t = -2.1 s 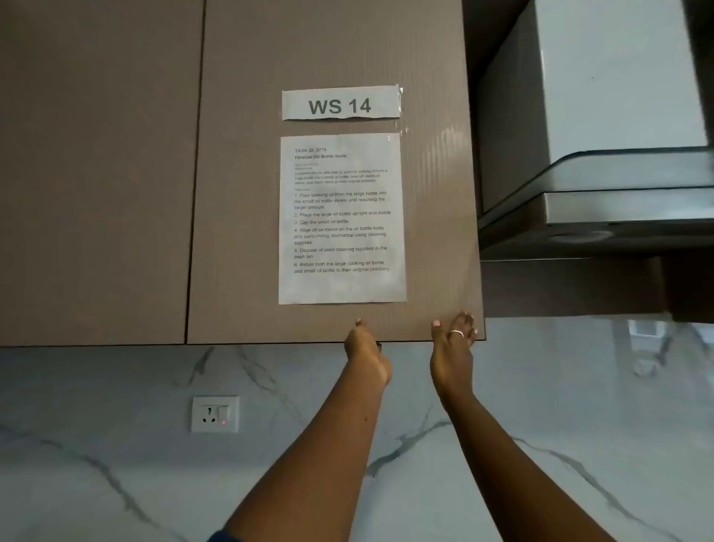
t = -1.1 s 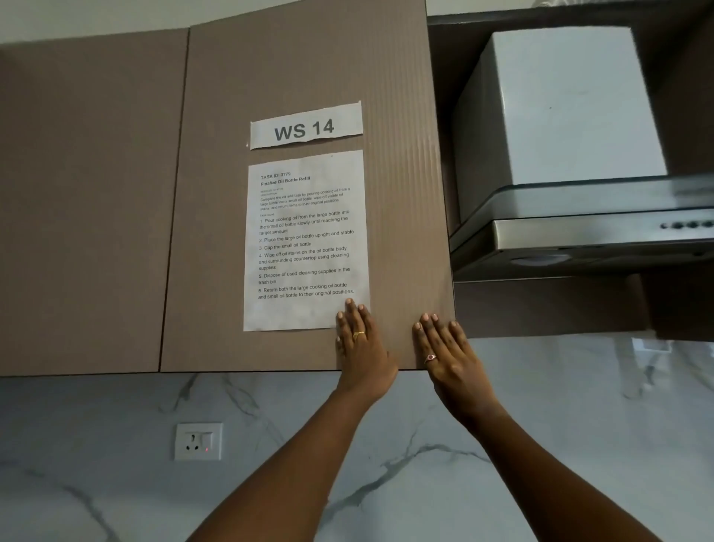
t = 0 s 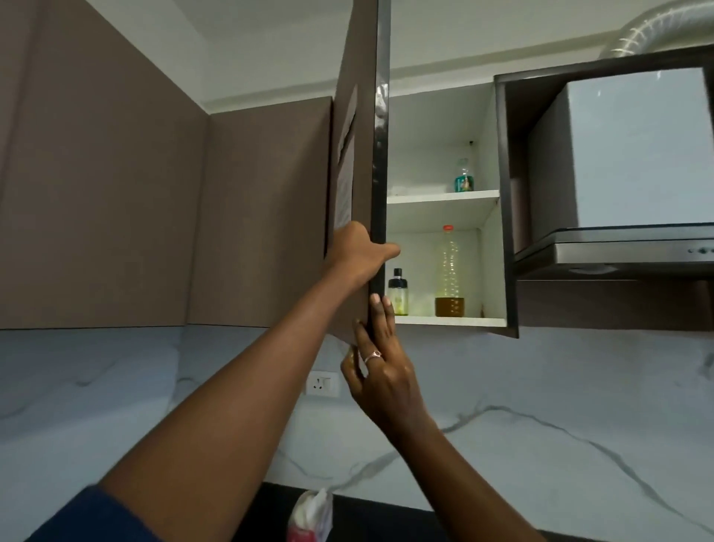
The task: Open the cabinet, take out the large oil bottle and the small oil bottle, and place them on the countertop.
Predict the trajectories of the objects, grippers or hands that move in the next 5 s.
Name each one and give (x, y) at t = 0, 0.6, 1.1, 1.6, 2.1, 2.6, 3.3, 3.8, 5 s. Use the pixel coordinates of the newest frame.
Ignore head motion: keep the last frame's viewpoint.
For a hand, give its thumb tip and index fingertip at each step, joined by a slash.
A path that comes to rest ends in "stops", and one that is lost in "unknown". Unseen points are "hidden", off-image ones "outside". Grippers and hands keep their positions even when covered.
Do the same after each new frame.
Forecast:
brown cabinet door with white inner face: (355, 173) (291, 180) (273, 178) (272, 181) (242, 196) stops
large clear plastic oil bottle: (450, 275) (450, 275) (450, 275) (450, 275) (450, 275) (450, 275) (452, 277) (451, 266) (450, 375)
small glass oil bottle: (397, 300) (397, 300) (397, 300) (397, 300) (397, 300) (397, 300) (400, 302) (401, 293) (409, 398)
red bottle cap: (448, 228) (448, 228) (448, 228) (448, 228) (448, 228) (448, 228) (449, 231) (450, 218) (448, 305)
black dispenser cap: (397, 279) (397, 279) (397, 279) (397, 279) (397, 279) (397, 279) (400, 280) (400, 270) (405, 362)
left hand: (394, 247)/(375, 256) (240, 240)/(233, 254) (180, 240)/(186, 244) (174, 250)/(156, 224) (344, 283)/(331, 256) (397, 301)/(381, 293) (415, 297)/(397, 294) (414, 291)/(400, 284) (427, 391)/(411, 382)
right hand: (355, 355)/(360, 322) (202, 348)/(206, 305) (146, 337)/(149, 294) (175, 362)/(171, 334) (375, 295)/(376, 275) (443, 301)/(459, 277) (431, 278)/(468, 265) (432, 270)/(464, 256) (428, 385)/(453, 366)

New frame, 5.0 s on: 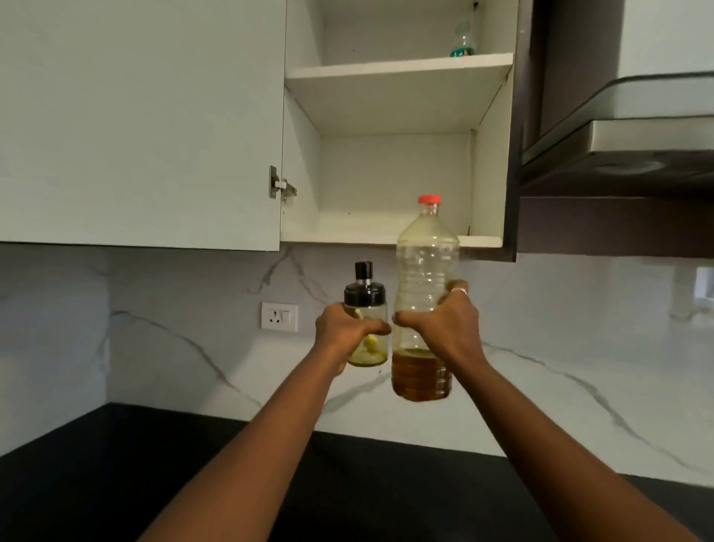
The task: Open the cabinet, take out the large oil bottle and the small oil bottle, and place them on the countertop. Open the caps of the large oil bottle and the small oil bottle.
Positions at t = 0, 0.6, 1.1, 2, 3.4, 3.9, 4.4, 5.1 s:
large clear plastic oil bottle: (425, 304) (407, 424) (389, 462) (375, 466) (374, 468) (370, 457) (370, 453) (372, 449)
small glass oil bottle: (366, 334) (336, 445) (324, 493) (321, 501) (318, 486) stops
red bottle cap: (430, 200) (413, 354) (396, 400) (377, 408) hidden (371, 395) (372, 393) (405, 436)
black dispenser cap: (364, 287) (335, 411) (325, 466) (319, 481) (318, 473) stops
left hand: (391, 325)/(372, 314) (354, 444)/(332, 417) (340, 496)/(323, 471) (335, 506)/(314, 482) (395, 436)/(367, 413) (391, 427)/(366, 408) (390, 423)/(366, 406) (392, 426)/(360, 404)
right hand: (393, 317)/(429, 291) (379, 441)/(415, 411) (363, 485)/(400, 453) (350, 491)/(384, 457) (363, 405)/(377, 403) (360, 391)/(385, 394) (357, 394)/(379, 394) (405, 451)/(406, 448)

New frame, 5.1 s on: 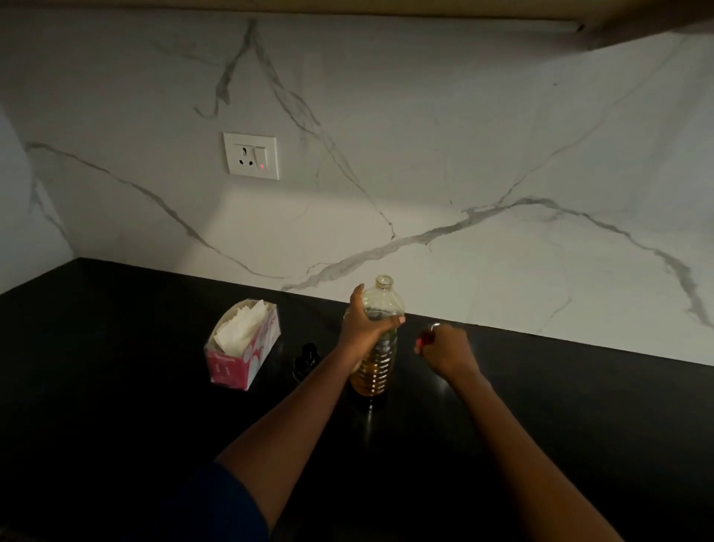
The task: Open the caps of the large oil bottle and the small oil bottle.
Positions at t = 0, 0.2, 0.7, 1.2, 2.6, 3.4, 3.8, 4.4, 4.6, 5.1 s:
small glass oil bottle: (306, 373) (306, 373) (306, 373) (311, 389) (313, 392) (308, 398) (302, 401) (287, 394) (282, 394) (279, 393)
red bottle cap: (425, 339) (421, 396) (420, 439) hidden hidden hidden hidden hidden hidden hidden
black dispenser cap: (308, 359) (308, 359) (308, 359) (308, 362) (310, 370) (305, 375) (297, 379) (308, 342) (308, 357) (314, 381)
left hand: (406, 318)/(364, 283) (401, 329)/(362, 301) (343, 375)/(342, 358) (319, 392)/(280, 372) (327, 393)/(305, 364) (323, 399)/(302, 373) (316, 401)/(292, 374) (302, 408)/(275, 376) (297, 407)/(272, 376) (293, 405)/(269, 375)
right hand: (420, 345)/(421, 340) (417, 401)/(419, 389) (418, 446)/(418, 420) (324, 370)/(336, 363) (287, 357)/(316, 353) (292, 383)/(296, 361) (269, 372)/(298, 359) (305, 356)/(300, 335) (304, 368)/(304, 350) (309, 388)/(305, 360)

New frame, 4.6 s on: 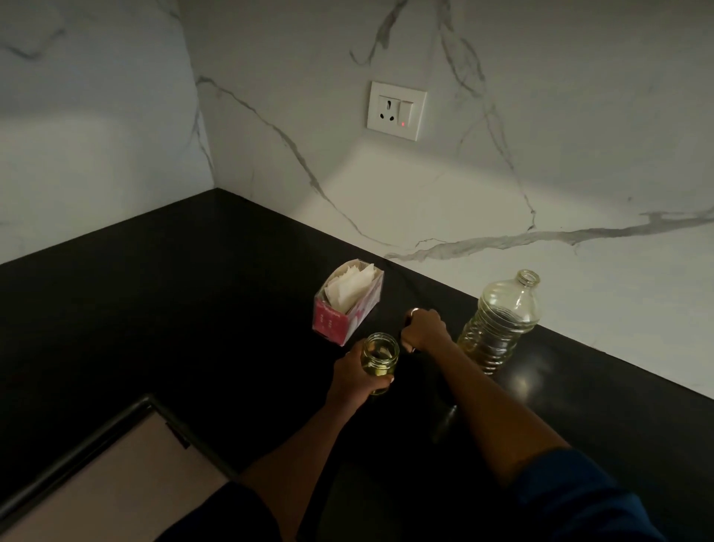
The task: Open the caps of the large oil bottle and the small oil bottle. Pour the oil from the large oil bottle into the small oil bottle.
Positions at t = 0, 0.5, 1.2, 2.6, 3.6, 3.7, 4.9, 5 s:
large clear plastic oil bottle: (499, 324) (499, 324) (498, 325) (469, 357) (483, 373) (484, 373) (483, 361) (483, 361)
black dispenser cap: (411, 334) (409, 360) (415, 364) (415, 364) hidden hidden hidden hidden
right hand: (404, 344)/(405, 326) (404, 364)/(402, 335) (456, 333)/(503, 316) (432, 375)/(452, 319) (440, 393)/(444, 329) (442, 393)/(444, 329) (444, 387)/(436, 322) (444, 387)/(436, 322)

